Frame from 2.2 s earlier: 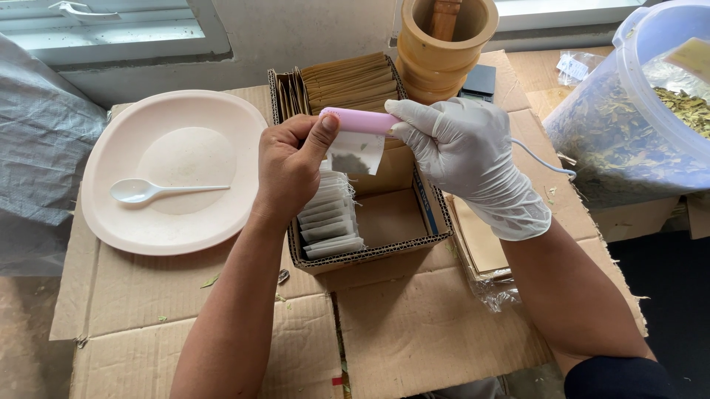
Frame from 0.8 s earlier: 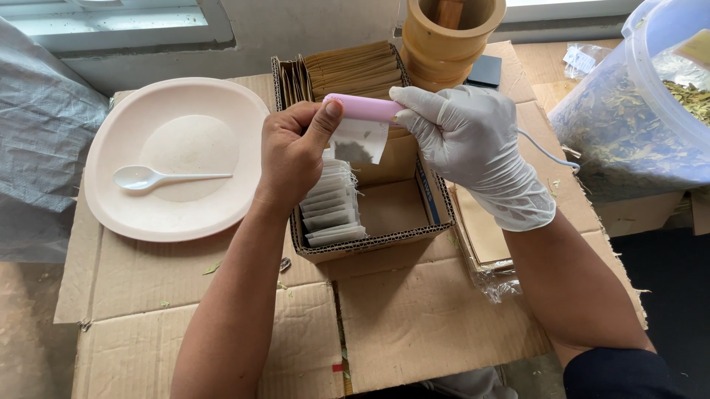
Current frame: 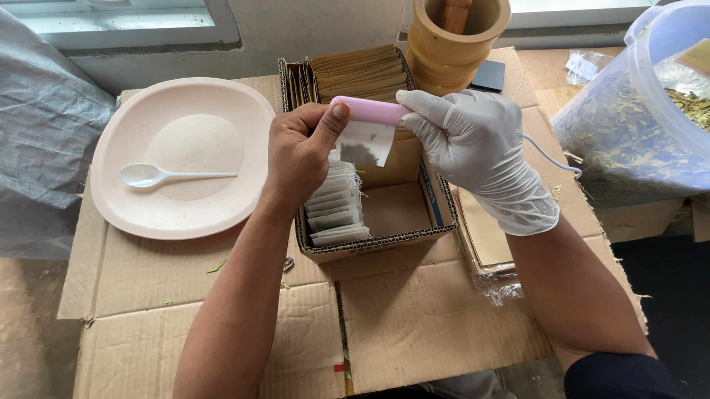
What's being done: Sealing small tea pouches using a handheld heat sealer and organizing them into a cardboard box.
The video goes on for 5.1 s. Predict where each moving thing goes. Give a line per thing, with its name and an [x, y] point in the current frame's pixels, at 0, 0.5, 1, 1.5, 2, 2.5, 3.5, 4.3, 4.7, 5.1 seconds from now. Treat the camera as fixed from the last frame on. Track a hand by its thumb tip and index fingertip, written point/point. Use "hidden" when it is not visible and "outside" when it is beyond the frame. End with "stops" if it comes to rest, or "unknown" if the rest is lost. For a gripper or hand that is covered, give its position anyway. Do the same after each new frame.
pink handheld heat sealer: [395, 114] [395, 115] [415, 117] [412, 128] [426, 119] [480, 110] [487, 137] [490, 144] [503, 141] [503, 141]
white filled tea bag: [365, 144] [365, 144] [387, 145] [386, 173] stops
left hand: [345, 105]/[355, 119] [347, 104]/[355, 122] [369, 118]/[349, 100] [375, 120]/[355, 109] [374, 124]/[367, 113] [440, 122]/[425, 94] [460, 135]/[455, 123] [472, 146]/[462, 134] [483, 197]/[474, 169] [494, 176]/[488, 168]
right hand: [408, 112]/[406, 94] [408, 113]/[406, 96] [424, 112]/[422, 96] [417, 129]/[417, 113] [434, 129]/[432, 90] [488, 126]/[490, 85] [498, 149]/[500, 120] [516, 150]/[512, 122] [523, 185]/[522, 164] [520, 193]/[517, 170]

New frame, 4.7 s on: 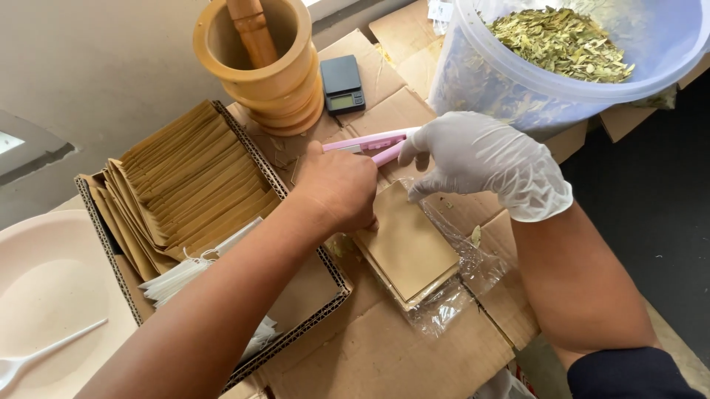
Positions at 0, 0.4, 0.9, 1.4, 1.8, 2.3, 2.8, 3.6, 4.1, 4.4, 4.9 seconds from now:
brown paper pouch: [406, 239] [405, 235] [401, 235] [392, 195] [309, 178] [139, 262] [146, 273] [144, 278] [148, 288] [141, 295] [127, 311]
left hand: [380, 220]/[360, 192] [379, 197]/[372, 186] [363, 197]/[366, 193] [345, 178]/[350, 183] [237, 197]/[242, 194] [199, 317]/[27, 240] [205, 277]/[163, 233] [199, 290]/[150, 233] [187, 296]/[144, 264] [176, 314]/[149, 263] [195, 303]/[128, 229]
right hand: [410, 194]/[404, 167] [408, 208]/[400, 178] [411, 217]/[397, 190] [407, 203]/[392, 155] [357, 212]/[338, 172] [195, 241]/[209, 234] [171, 255]/[212, 262] [182, 240]/[196, 249] [177, 247]/[198, 258] [168, 256]/[180, 255] [178, 268]/[112, 216]

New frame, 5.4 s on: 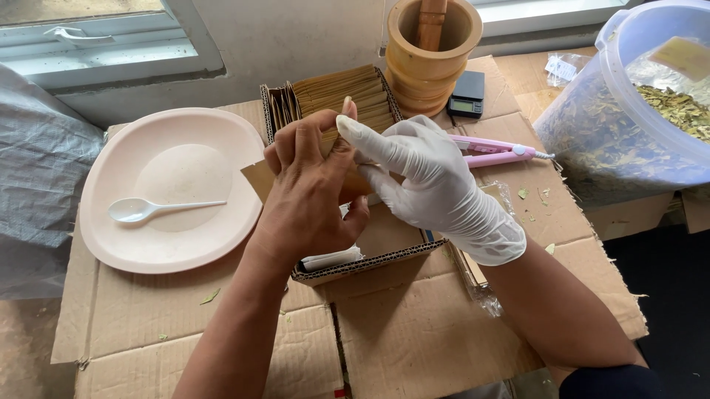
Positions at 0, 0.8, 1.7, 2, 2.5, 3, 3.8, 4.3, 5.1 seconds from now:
brown paper pouch: [327, 173] [333, 168] [343, 158] [344, 160] [329, 147] [325, 149] [312, 152] [318, 149] [312, 161]
left hand: [362, 204]/[353, 106] [347, 200]/[330, 105] [363, 196]/[339, 105] [357, 181]/[341, 104] [361, 188]/[316, 99] [350, 191]/[319, 110] [337, 200]/[303, 108] [347, 191]/[302, 109] [340, 198]/[311, 137]
right hand: [363, 158]/[348, 124] [353, 165]/[381, 79] [355, 161]/[378, 86] [363, 161]/[360, 105] [352, 169]/[376, 76] [349, 169]/[380, 69] [349, 173]/[366, 88] [354, 165]/[382, 76] [367, 160]/[366, 96]

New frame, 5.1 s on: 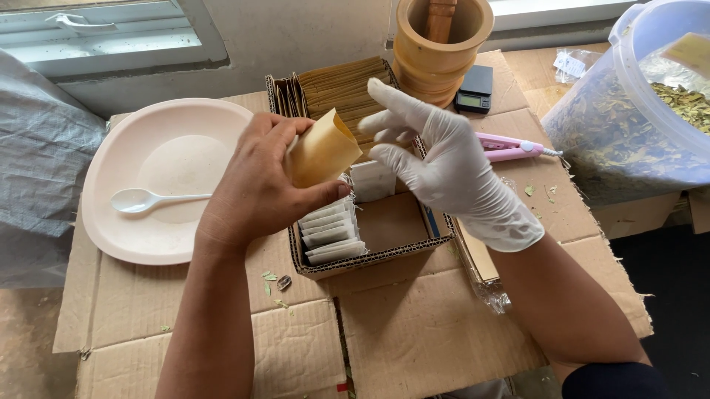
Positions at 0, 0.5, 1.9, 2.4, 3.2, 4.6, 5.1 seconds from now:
white filled tea bag: [373, 181] [377, 185] [398, 100] [394, 105] [391, 115] [371, 129] [366, 125]
brown paper pouch: [318, 153] [331, 166] [324, 138] [328, 146] [329, 154] [330, 156] [337, 155]
left hand: [346, 191]/[318, 128] [352, 219]/[339, 134] [348, 182]/[312, 89] [347, 195]/[312, 87] [353, 202]/[321, 110] [342, 204]/[325, 122] [362, 198]/[334, 120]
right hand: [375, 152]/[375, 86] [380, 167]/[389, 155] [432, 90]/[450, 95] [411, 105]/[431, 74] [390, 122]/[394, 88] [367, 147]/[377, 87] [347, 192]/[359, 92]

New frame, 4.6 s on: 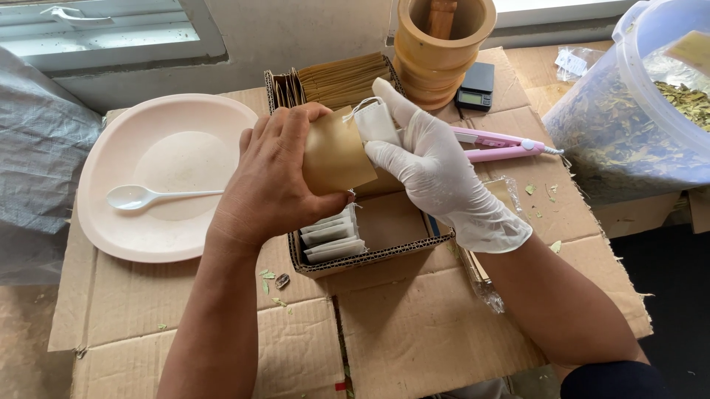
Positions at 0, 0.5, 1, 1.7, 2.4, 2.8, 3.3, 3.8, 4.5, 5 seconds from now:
white filled tea bag: [373, 125] [369, 121] [363, 108] hidden hidden hidden hidden hidden hidden hidden
brown paper pouch: [331, 153] [337, 152] [334, 149] [337, 135] [379, 153] [374, 160] [365, 160] [361, 164] stops
left hand: [343, 201]/[326, 118] [363, 196]/[335, 116] [366, 196]/[331, 113] [360, 192]/[316, 96] [346, 144]/[352, 141] [346, 150]/[352, 150] [339, 164]/[342, 167] [339, 153]/[336, 160] [334, 155]/[333, 163] [336, 158]/[335, 164]
right hand: [369, 144]/[378, 83] [348, 189]/[361, 88] [357, 157]/[385, 70] [371, 134]/[402, 55] [386, 151]/[395, 65] [380, 154]/[385, 76] [382, 156]/[378, 82] [366, 159]/[370, 88] [361, 159]/[373, 83] [371, 164]/[370, 86]

